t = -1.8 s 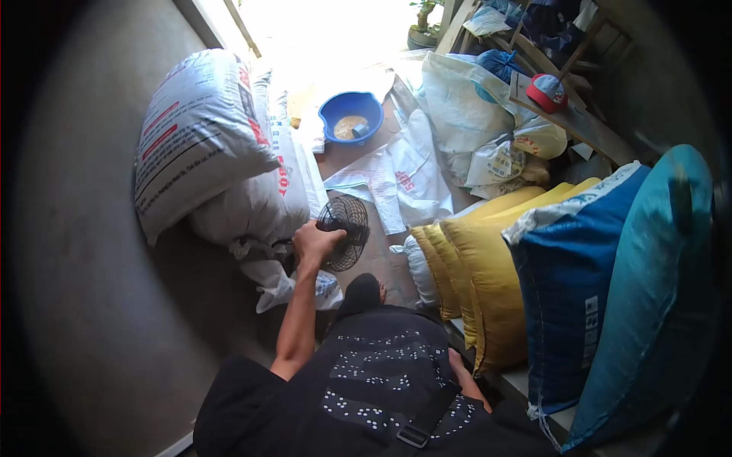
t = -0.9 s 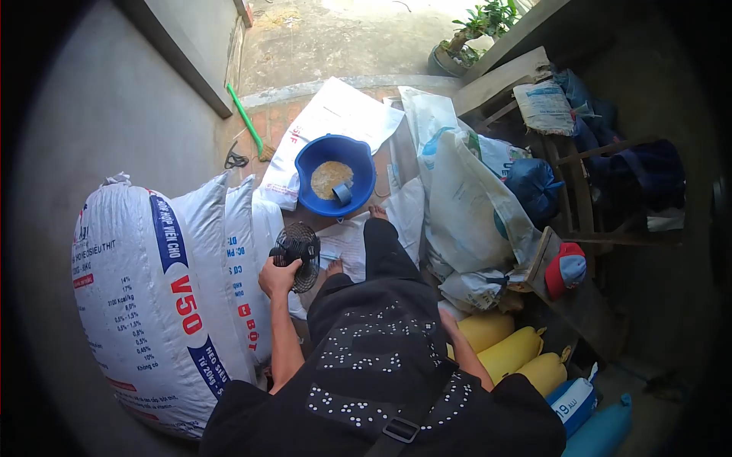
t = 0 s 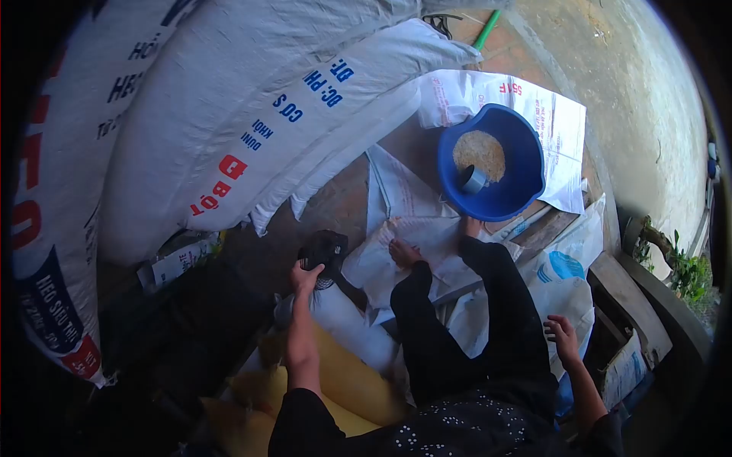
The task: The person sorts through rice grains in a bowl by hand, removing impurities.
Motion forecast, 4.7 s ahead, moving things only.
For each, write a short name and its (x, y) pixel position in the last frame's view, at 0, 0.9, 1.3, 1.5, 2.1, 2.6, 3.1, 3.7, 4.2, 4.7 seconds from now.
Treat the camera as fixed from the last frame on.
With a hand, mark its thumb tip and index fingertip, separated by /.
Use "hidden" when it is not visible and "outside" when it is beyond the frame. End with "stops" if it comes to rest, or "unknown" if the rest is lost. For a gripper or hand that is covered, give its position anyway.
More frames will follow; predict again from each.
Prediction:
small black fan: (321, 258) (314, 257) (314, 257) (314, 257) (314, 257) (314, 257) (314, 257) (290, 241) (301, 238) (295, 243)
large blue plastic basin: (492, 162) (492, 162) (492, 162) (492, 162) (487, 163) (418, 184) (411, 189) stops
grey-blue cup: (471, 179) (471, 179) (471, 179) (471, 179) (471, 179) (438, 184) (425, 182) stops
left hand: (323, 266)/(305, 260) (369, 290)/(358, 286) (387, 256)/(385, 255) (382, 226)/(380, 223) (445, 181)/(436, 172) (371, 210)/(364, 204) (317, 268)/(296, 263) (297, 257)/(284, 250) (315, 258)/(294, 257) (396, 327)/(396, 335)
right hand: (553, 322)/(549, 318) (517, 290)/(533, 268) (501, 281)/(519, 254) (498, 283)/(513, 262) (497, 270)/(506, 256) (532, 200)/(534, 191) (490, 265)/(490, 248) (462, 236)/(459, 216) (459, 254)/(451, 241) (478, 230)/(474, 221)

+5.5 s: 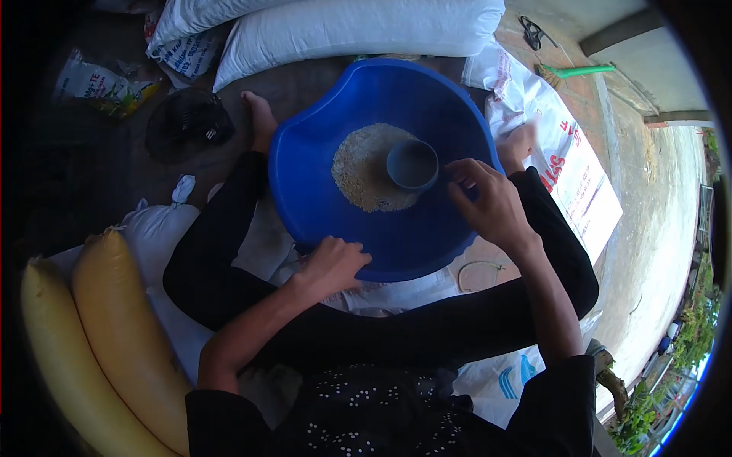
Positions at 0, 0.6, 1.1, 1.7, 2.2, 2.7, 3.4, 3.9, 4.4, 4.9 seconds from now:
grey-blue cup: (412, 165) (408, 179) (399, 159) (399, 159) (399, 159) (399, 159) (400, 159) (349, 177) (335, 183) (335, 183)
left hand: (357, 282)/(362, 261) (370, 200)/(372, 166) (360, 194)/(356, 173) (364, 207)/(360, 178) (363, 236)/(365, 218) (379, 244)/(378, 216) (372, 226)/(374, 216) (348, 245)/(350, 240) (350, 239)/(350, 232) (401, 236)/(407, 220)
right hand: (455, 187)/(456, 168) (423, 192)/(437, 194) (398, 213)/(410, 191) (395, 219)/(401, 206) (381, 239)/(379, 231) (405, 206)/(399, 193) (411, 169)/(427, 174) (366, 186)/(376, 179) (370, 184)/(371, 186) (402, 203)/(386, 200)

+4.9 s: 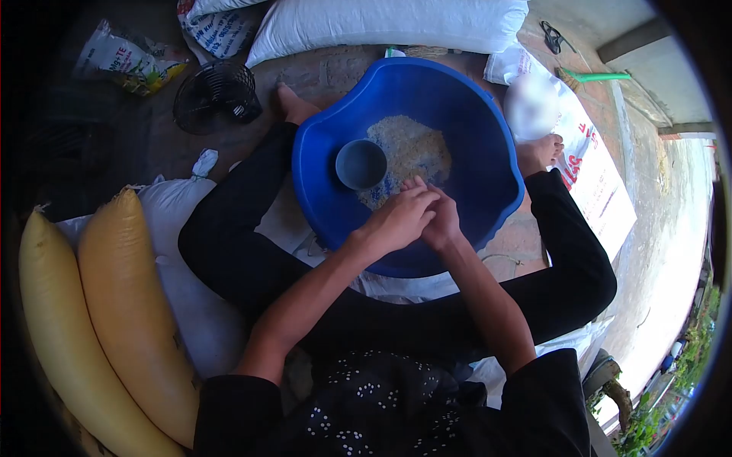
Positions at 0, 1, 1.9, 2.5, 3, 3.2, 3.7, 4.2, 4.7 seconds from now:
left hand: (431, 212)/(437, 198) (430, 199)/(430, 186) (399, 175)/(409, 173) (358, 151)/(356, 144) (382, 157)/(382, 149) (406, 176)/(409, 166) (423, 190)/(423, 181) (398, 162)/(398, 159) (421, 189)/(422, 179)
right hand: (431, 184)/(416, 178) (449, 173)/(425, 153) (441, 171)/(420, 151) (445, 174)/(426, 157) (443, 175)/(421, 161) (445, 175)/(422, 162) (442, 180)/(421, 164) stops

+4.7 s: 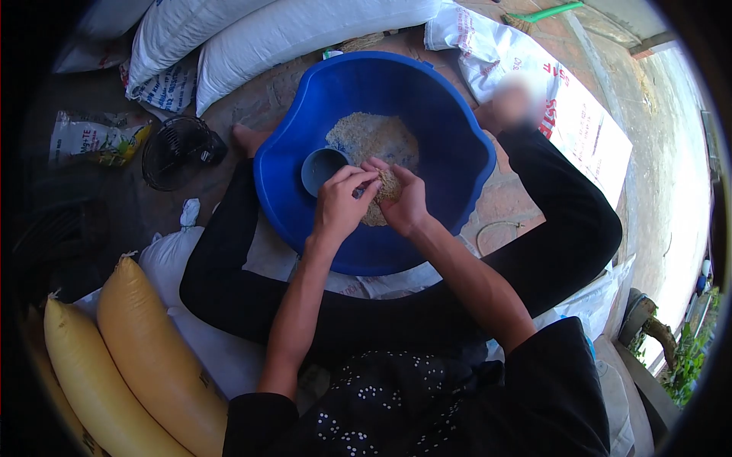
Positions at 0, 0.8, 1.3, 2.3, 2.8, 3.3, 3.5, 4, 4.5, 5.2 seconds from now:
left hand: (376, 183)/(376, 172) (354, 169)/(362, 168) (322, 166)/(318, 165) (378, 185)/(377, 174) (371, 183)/(371, 174) (349, 170)/(359, 167) (350, 171)/(359, 167) (350, 170)/(359, 165) (325, 164)/(326, 160) (374, 186)/(373, 173)

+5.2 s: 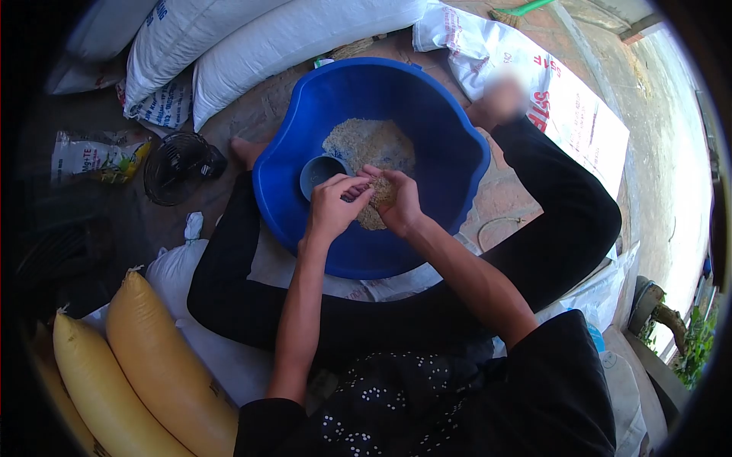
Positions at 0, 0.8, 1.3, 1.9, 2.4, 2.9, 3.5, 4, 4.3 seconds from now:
left hand: (370, 190)/(368, 178) (360, 185)/(360, 183) (339, 176)/(336, 175) (367, 192)/(366, 179) (363, 192)/(363, 183) (345, 174)/(344, 172) (322, 171)/(320, 169) (364, 192)/(362, 183) (364, 192)/(362, 184)

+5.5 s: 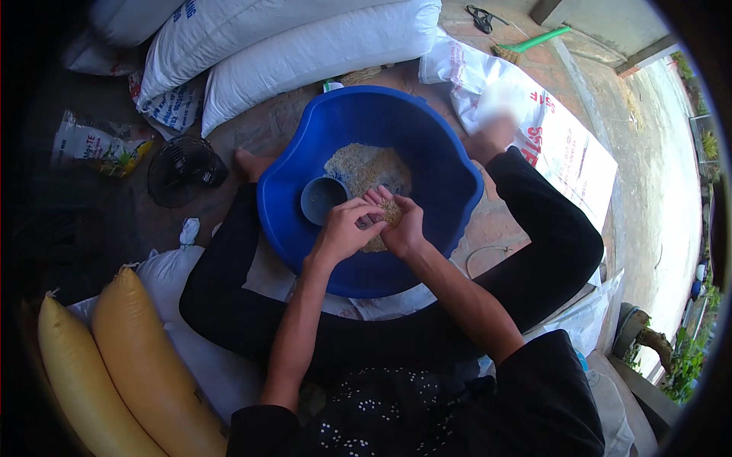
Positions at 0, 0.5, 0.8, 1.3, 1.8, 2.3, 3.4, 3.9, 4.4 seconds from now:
left hand: (383, 224)/(381, 210) (392, 227)/(391, 216) (393, 217)/(393, 212) (378, 210)/(385, 208) (337, 196)/(336, 190) (389, 224)/(389, 211) (364, 205)/(371, 202) (365, 207)/(371, 202) (375, 211)/(375, 208)

